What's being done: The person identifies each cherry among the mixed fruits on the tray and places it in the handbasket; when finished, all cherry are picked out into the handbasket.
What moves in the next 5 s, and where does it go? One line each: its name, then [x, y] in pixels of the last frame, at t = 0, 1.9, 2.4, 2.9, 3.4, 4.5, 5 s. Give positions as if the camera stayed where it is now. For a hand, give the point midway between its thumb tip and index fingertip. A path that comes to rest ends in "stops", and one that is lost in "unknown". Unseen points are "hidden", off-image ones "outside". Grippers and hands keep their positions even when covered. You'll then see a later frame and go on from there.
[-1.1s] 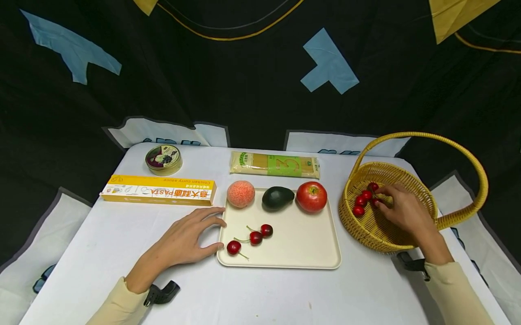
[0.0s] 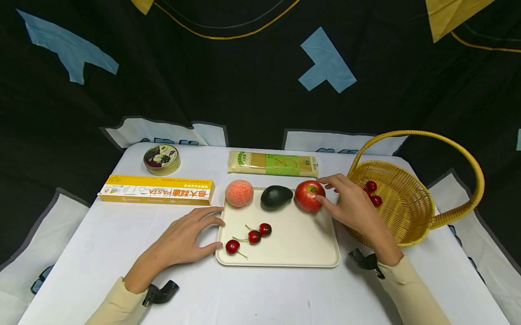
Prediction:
dark red cherry: [265, 229] [273, 226] [292, 211] [330, 197] [355, 196] [372, 204] [374, 205]
right hand: [311, 191] [266, 229] [283, 214] [321, 200] [346, 199] [362, 205] [364, 206]

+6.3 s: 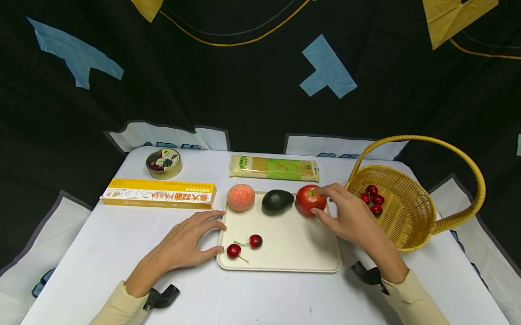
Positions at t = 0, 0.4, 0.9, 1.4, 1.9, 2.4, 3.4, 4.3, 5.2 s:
red cherry with stem: [256, 241] [256, 241] [256, 243] [259, 245] [275, 232] [310, 212] [360, 207] [373, 214] [372, 214]
right hand: [307, 203] [270, 223] [249, 245] [251, 249] [266, 237] [301, 217] [353, 210] [363, 216] [352, 202]

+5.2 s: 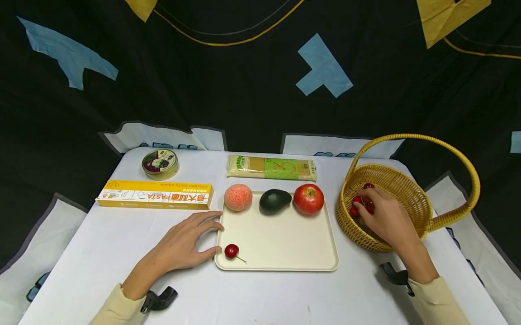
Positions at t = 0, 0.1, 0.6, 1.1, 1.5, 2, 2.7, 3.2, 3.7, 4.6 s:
red cherry with stem: [231, 251] [231, 251] [231, 251] [231, 251] [231, 251] [231, 253] [249, 238] [284, 202] [321, 189] hidden
right hand: [349, 201] [343, 200] [296, 211] [246, 232] [229, 245] [224, 259] [240, 240] [274, 206] [311, 192] unknown

